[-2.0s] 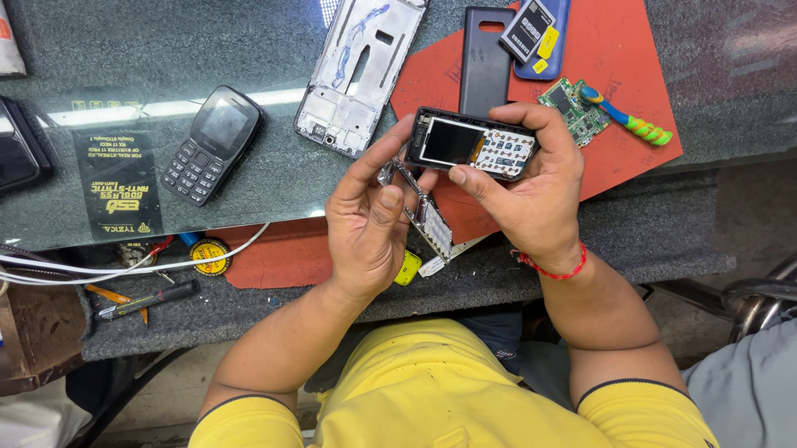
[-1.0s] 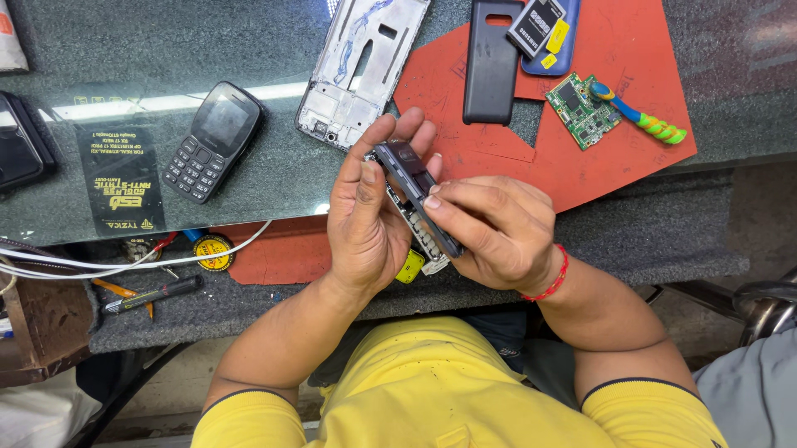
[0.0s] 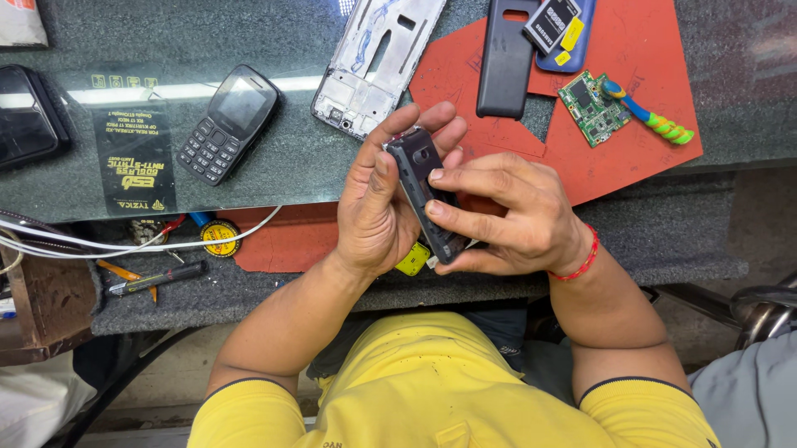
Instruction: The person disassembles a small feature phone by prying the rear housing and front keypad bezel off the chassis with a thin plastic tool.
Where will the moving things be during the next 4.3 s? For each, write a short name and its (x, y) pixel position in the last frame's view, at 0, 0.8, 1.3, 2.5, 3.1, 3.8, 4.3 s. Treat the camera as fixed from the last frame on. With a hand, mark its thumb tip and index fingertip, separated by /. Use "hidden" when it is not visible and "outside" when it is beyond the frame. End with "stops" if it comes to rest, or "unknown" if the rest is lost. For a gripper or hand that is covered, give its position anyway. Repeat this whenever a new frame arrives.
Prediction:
small black feature phone body: (428, 194) (412, 178) (413, 175) (404, 172) (458, 197) (484, 173) (511, 148)
left hand: (384, 157)/(411, 116) (397, 163)/(391, 103) (411, 173)/(389, 112) (384, 155)/(407, 108) (474, 205)/(463, 172) (466, 202)/(467, 185) (460, 186)/(466, 165)
right hand: (438, 273)/(432, 209) (413, 256)/(418, 194) (427, 214)/(444, 167) (436, 216)/(427, 204) (476, 194)/(476, 163) (538, 144)/(537, 117) (575, 124)/(564, 98)

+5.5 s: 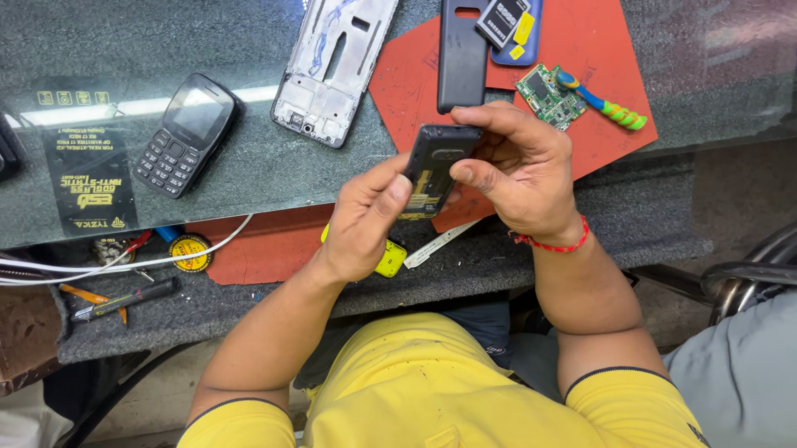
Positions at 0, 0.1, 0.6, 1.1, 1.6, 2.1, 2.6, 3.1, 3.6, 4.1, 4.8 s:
small black feature phone body: (436, 169) (440, 172) (388, 152) (400, 155) (401, 155) (398, 155) (399, 161) (397, 151) (395, 160) (367, 148) (380, 149)
front keypad bezel: hidden hidden hidden hidden hidden hidden hidden hidden (399, 164) (377, 147) (384, 145)
left hand: (402, 185)/(438, 156) (406, 197)/(436, 163) (411, 190)/(332, 103) (401, 193)/(356, 92) (407, 199)/(357, 98) (413, 199)/(364, 100) (402, 195)/(367, 107) (396, 190)/(348, 108) (377, 204)/(390, 129) (386, 173)/(321, 90) (409, 181)/(340, 100)
right hand: (460, 171)/(460, 119) (463, 169)/(459, 117) (408, 209)/(420, 165) (409, 215)/(425, 170) (406, 213)/(425, 173) (407, 216)/(418, 178) (404, 216)/(418, 183) (418, 197)/(430, 171) (451, 192)/(437, 158) (430, 189)/(413, 165) (431, 194)/(414, 173)

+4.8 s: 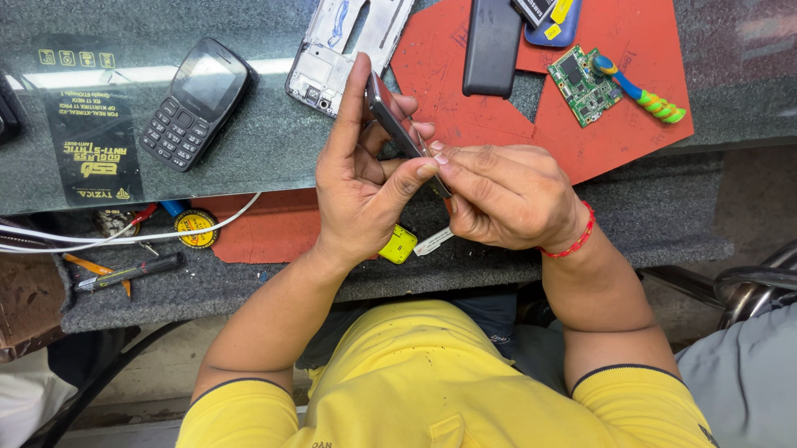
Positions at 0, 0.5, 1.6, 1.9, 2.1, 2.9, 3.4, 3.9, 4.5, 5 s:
small black feature phone body: (401, 131) (400, 124) (414, 125) (412, 126) (412, 122) (455, 190) (444, 221) (442, 222) (440, 220) (453, 212)
left hand: (430, 167)/(360, 74) (435, 177)/(348, 73) (449, 190)/(369, 73) (452, 189)/(358, 74) (446, 187)/(356, 66) (482, 240)/(463, 139) (441, 285)/(456, 168) (437, 287)/(456, 175) (434, 282)/(454, 177) (453, 261)/(469, 164)
right hand: (453, 182)/(438, 159) (444, 177)/(439, 146) (449, 179)/(447, 150) (458, 170)/(447, 141) (456, 177)/(448, 144) (490, 209)/(491, 160) (444, 240)/(491, 212) (436, 237)/(490, 212) (431, 220)/(486, 207) (440, 203)/(504, 190)

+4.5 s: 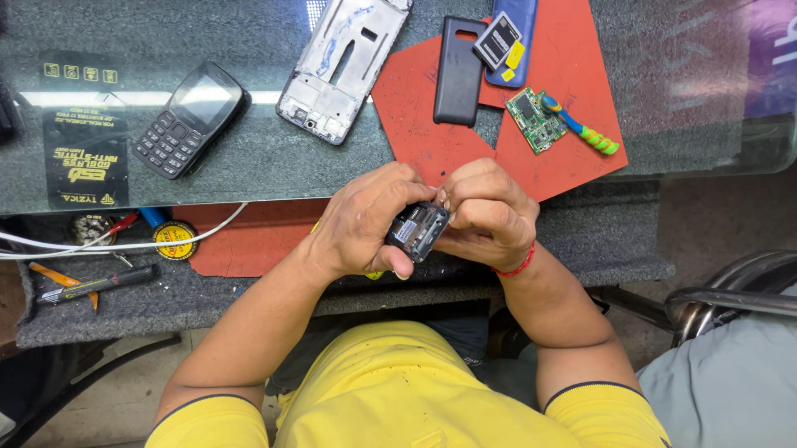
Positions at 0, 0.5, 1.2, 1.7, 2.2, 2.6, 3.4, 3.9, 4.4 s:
small black feature phone body: (417, 229) (429, 221) (426, 201) (420, 205) (428, 213) (414, 208) (469, 207) (414, 161) (387, 166)
left hand: (413, 283)/(428, 193) (429, 261)/(442, 180) (429, 211)/(439, 163) (422, 200)/(436, 165) (429, 203)/(445, 168) (408, 198)/(427, 167) (448, 254)/(456, 205) (420, 210)/(413, 116) (407, 196)/(374, 118)
right hand: (409, 230)/(457, 216) (417, 215)/(472, 201) (425, 212)/(464, 194) (422, 206)/(460, 186) (415, 227)/(463, 189) (403, 226)/(451, 168) (525, 214)/(427, 143) (449, 206)/(479, 139) (414, 235)/(447, 175)

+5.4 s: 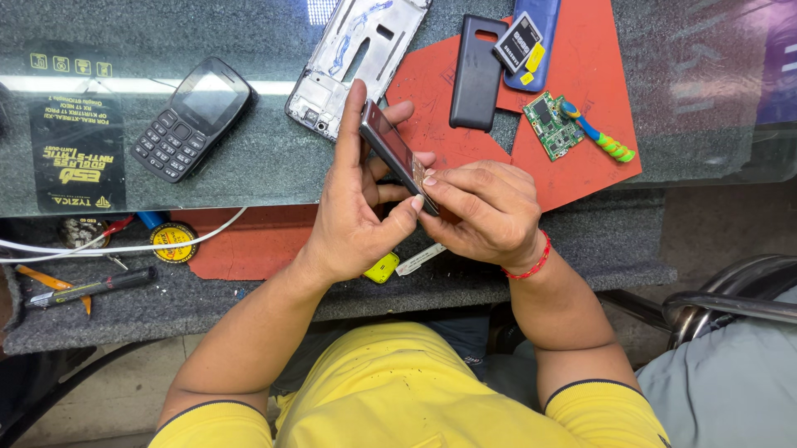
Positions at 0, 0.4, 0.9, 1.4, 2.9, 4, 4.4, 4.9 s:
small black feature phone body: (396, 156) (400, 156) (395, 154) (392, 159) (404, 162) (402, 160) (422, 196) (428, 204)
left hand: (411, 201)/(353, 86) (414, 206)/(361, 90) (419, 204)/(358, 95) (409, 195)/(356, 102) (429, 201)/(378, 115) (408, 186)/(368, 84) (433, 217)/(437, 144) (434, 220)/(445, 162)
right hand: (416, 197)/(428, 181) (415, 202)/(428, 181) (412, 204)/(419, 183) (408, 208)/(416, 184) (433, 189)/(434, 179) (405, 215)/(427, 186) (418, 210)/(441, 197) (423, 220)/(467, 200)

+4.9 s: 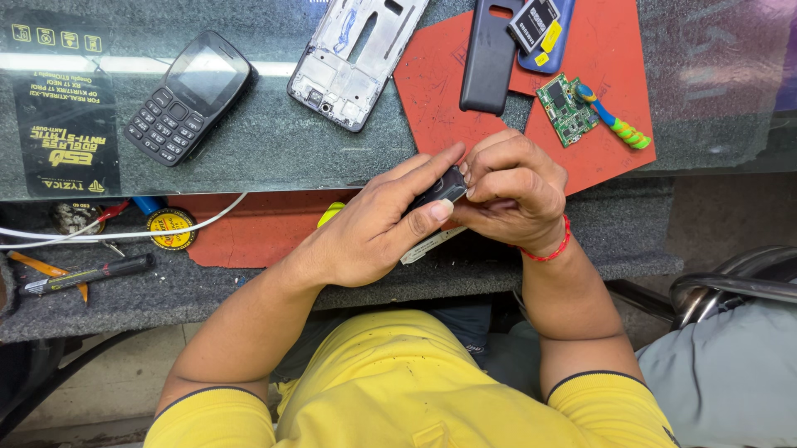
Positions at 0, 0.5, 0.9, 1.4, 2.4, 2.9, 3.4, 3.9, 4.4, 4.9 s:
small black feature phone body: (437, 193) (437, 195) (441, 200) (445, 199) (416, 172) (419, 170) (420, 167) (416, 164) (416, 167) (424, 188)
front keypad bezel: hidden hidden hidden hidden (429, 173) (431, 171) (433, 169) (430, 166) (430, 168) (440, 186)
left hand: (444, 210)/(455, 149) (447, 212)/(457, 148) (453, 217)/(460, 154) (453, 223)/(453, 139) (418, 205)/(406, 130) (430, 199)/(419, 117) (426, 195)/(422, 113) (426, 195)/(425, 118) (424, 194)/(429, 116) (426, 213)/(414, 124)
right hand: (431, 209)/(478, 189) (430, 212)/(474, 191) (427, 204)/(478, 190) (439, 200)/(483, 195) (405, 211)/(445, 135) (415, 205)/(435, 160) (430, 208)/(436, 159) (424, 200)/(434, 156) (426, 201)/(441, 156) (430, 204)/(452, 153)

